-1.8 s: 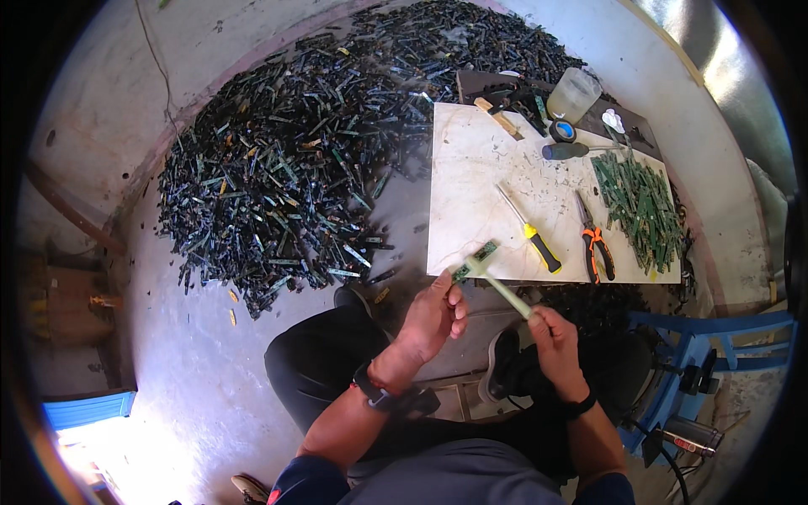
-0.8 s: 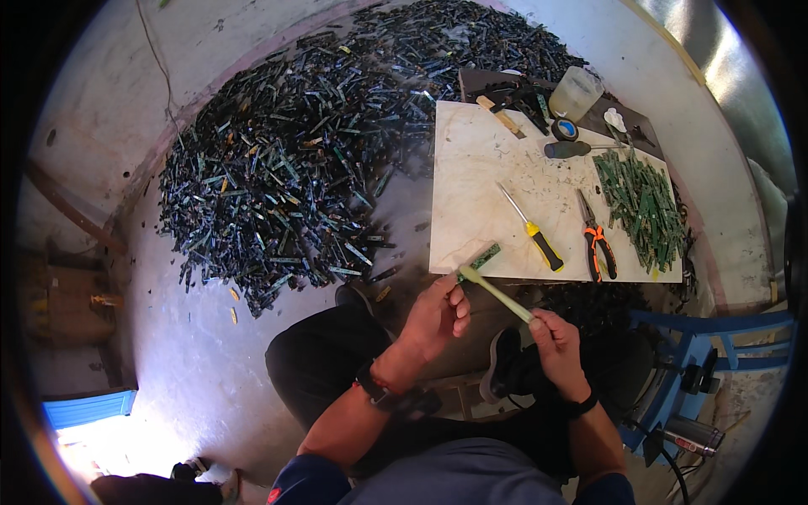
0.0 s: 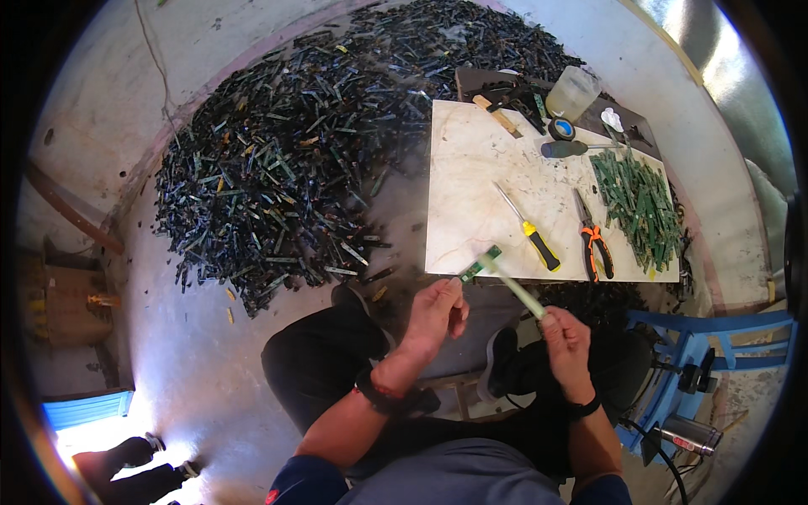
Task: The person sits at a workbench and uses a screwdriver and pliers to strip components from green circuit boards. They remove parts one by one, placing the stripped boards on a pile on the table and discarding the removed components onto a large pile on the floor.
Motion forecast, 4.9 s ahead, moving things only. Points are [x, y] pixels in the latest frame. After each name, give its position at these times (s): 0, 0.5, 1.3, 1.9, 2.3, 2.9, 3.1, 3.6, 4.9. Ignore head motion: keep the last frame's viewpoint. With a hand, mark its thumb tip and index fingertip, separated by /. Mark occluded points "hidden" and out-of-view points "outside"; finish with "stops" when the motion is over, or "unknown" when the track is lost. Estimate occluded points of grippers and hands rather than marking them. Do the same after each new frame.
pale green toothbrush: [515, 287] [491, 302] [489, 303] [522, 279] [527, 255] [513, 274] [503, 271] [504, 284] [497, 284]
bare green circuit board strip: [476, 266] [476, 264] [474, 262] [476, 266] [512, 310] [488, 288] [485, 284] [466, 279] [459, 276]
left hand: [458, 281]/[458, 305] [454, 279]/[458, 305] [449, 273]/[455, 302] [452, 276]/[456, 304] [479, 305]/[469, 331] [498, 312]/[495, 336] [488, 302]/[488, 330] [468, 287]/[465, 319] [459, 284]/[456, 313]
right hand: [545, 319]/[542, 313] [529, 328]/[526, 323] [522, 330]/[520, 323] [546, 316]/[540, 317] [539, 300]/[538, 304] [502, 312]/[495, 324] [494, 307]/[485, 320] [526, 317]/[515, 323] [520, 308]/[516, 312]

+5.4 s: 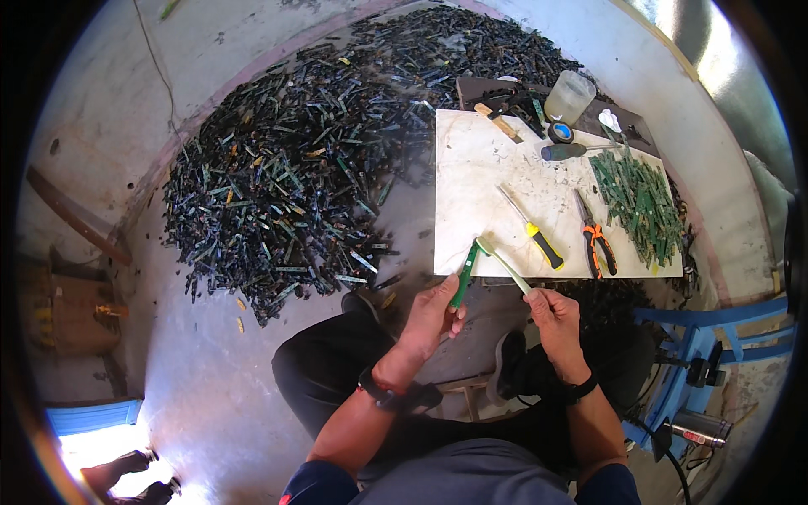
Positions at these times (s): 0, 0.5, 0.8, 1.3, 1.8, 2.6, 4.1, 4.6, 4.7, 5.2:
pale green toothbrush: [508, 269] [506, 270] [510, 275] [520, 270] [510, 276] [502, 289] [508, 286] [564, 235] [592, 200] [611, 101]
bare green circuit board strip: [466, 274] [469, 278] [470, 274] [471, 271] [469, 280] [470, 266] [477, 270] [477, 272] [484, 271] [492, 281]
left hand: [451, 277]/[461, 298] [450, 277]/[467, 306] [462, 283]/[467, 306] [466, 285]/[464, 305] [454, 280]/[466, 313] [468, 284]/[463, 308] [469, 289]/[459, 309] [468, 293]/[461, 314] [471, 295]/[466, 317] [478, 302]/[473, 330]
right hand: [531, 295]/[526, 300] [527, 297]/[523, 299] [532, 307]/[526, 311] [537, 299]/[534, 302] [529, 300]/[525, 305] [529, 316]/[528, 319] [537, 308]/[535, 315] [592, 272]/[578, 265] [616, 246]/[608, 230] [631, 113]/[627, 110]

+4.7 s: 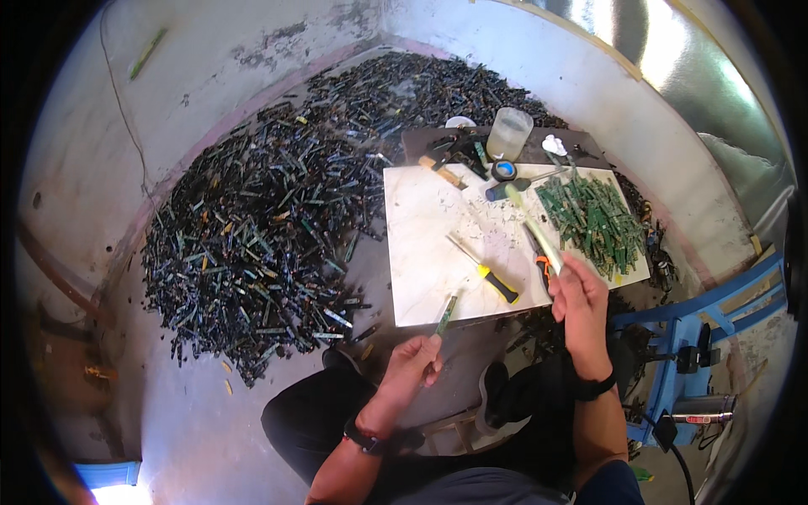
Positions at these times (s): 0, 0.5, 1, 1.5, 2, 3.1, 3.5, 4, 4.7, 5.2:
pale green toothbrush: [537, 232] [548, 130] [521, 129] stops
bare green circuit board strip: [446, 316] [453, 324] [455, 326] [491, 352] [494, 361] hidden hidden hidden hidden hidden
left hand: [436, 339]/[435, 359] [442, 345]/[442, 371] [444, 346]/[443, 372] [480, 379]/[469, 396] [479, 383]/[467, 399] [437, 351]/[427, 361] [400, 348]/[401, 360] [374, 346]/[369, 353] [375, 339]/[367, 338] [379, 338]/[375, 340]
right hand: [566, 272]/[558, 257] [570, 137]/[566, 135] [537, 196]/[532, 194] [500, 334]/[494, 341] [493, 343]/[497, 353] [642, 252]/[629, 260] [479, 408]/[483, 407] [462, 427]/[466, 424] [465, 417]/[471, 418] [458, 411]/[461, 409]

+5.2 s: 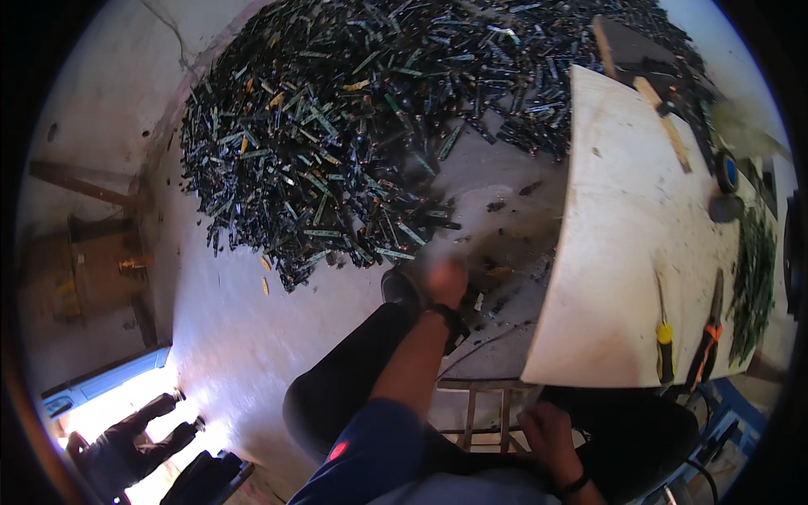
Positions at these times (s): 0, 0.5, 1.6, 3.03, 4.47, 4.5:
orange and black pliers: [712, 332] [712, 332] [712, 332] [710, 338] [531, 495] [530, 494]
dark circuit board strip with components: [444, 252] [540, 371] [542, 469] [518, 474] [518, 487] [518, 487]
left hand: [457, 263]/[451, 262] [536, 323]/[526, 328] [519, 398]/[543, 403] [504, 384]/[517, 419] [522, 405]/[525, 425] [521, 405]/[525, 425]
right hand: [523, 421]/[527, 416] [530, 390]/[541, 378] [543, 433]/[525, 427] [698, 351]/[701, 344] [529, 504]/[505, 485] [529, 504]/[504, 485]

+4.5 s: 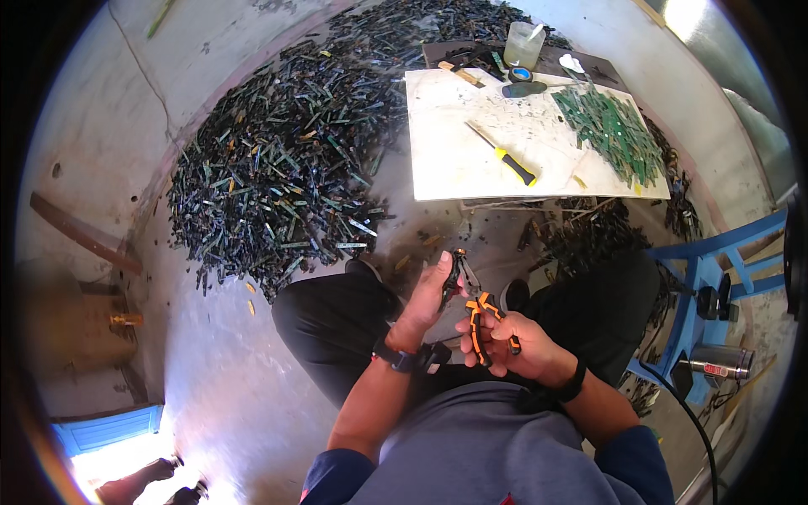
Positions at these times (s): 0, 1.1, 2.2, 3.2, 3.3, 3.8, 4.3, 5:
orange and black pliers: [480, 306] [495, 296] [501, 309] [492, 308] [491, 305] [518, 284] [498, 327] [473, 329]
dark circuit board strip with components: [452, 276] [458, 276] [465, 267] [472, 259] [470, 254] [455, 249] [458, 254] [462, 264]
left hand: [442, 251]/[461, 282] [453, 254]/[463, 287] [439, 253]/[453, 279] [453, 253]/[465, 292] [453, 254]/[455, 295] [434, 249]/[441, 288] [433, 250]/[450, 288] [438, 258]/[459, 293]
right hand: [496, 335]/[464, 328] [504, 328]/[514, 305] [523, 337]/[503, 333] [504, 340]/[512, 322] [507, 330]/[515, 312] [530, 321]/[528, 307] [522, 365]/[493, 351] [496, 359]/[455, 357]

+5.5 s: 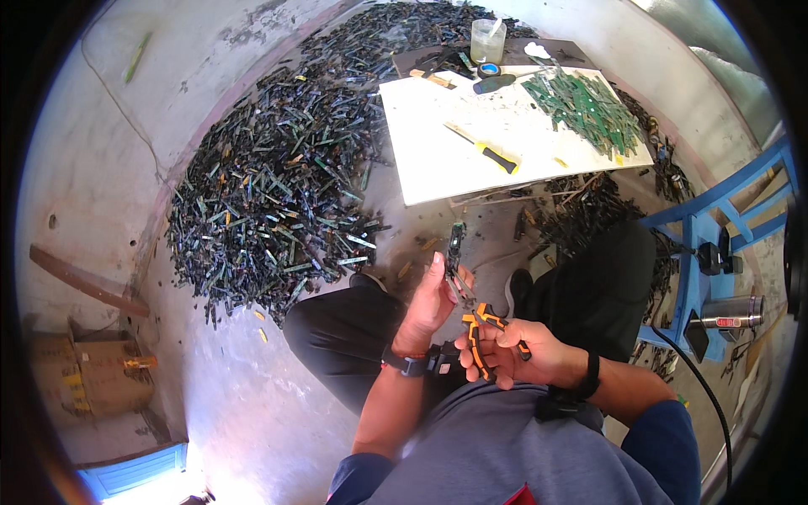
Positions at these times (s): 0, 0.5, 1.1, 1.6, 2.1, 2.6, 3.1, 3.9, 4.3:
orange and black pliers: [476, 316] [475, 318] [472, 311] [472, 311] [477, 311] [488, 304] [495, 290] [487, 287] [502, 298]
dark circuit board strip with components: [453, 252] [450, 250] [454, 252] [450, 253] [452, 256] [471, 260] [469, 252] [457, 264] [444, 265]
right hand: [503, 341]/[462, 346] [499, 342]/[462, 346] [486, 329]/[460, 339] [489, 321]/[461, 335] [490, 321]/[467, 335] [494, 327]/[494, 329] [510, 313]/[509, 306] [492, 304]/[482, 310] [517, 314]/[500, 319]

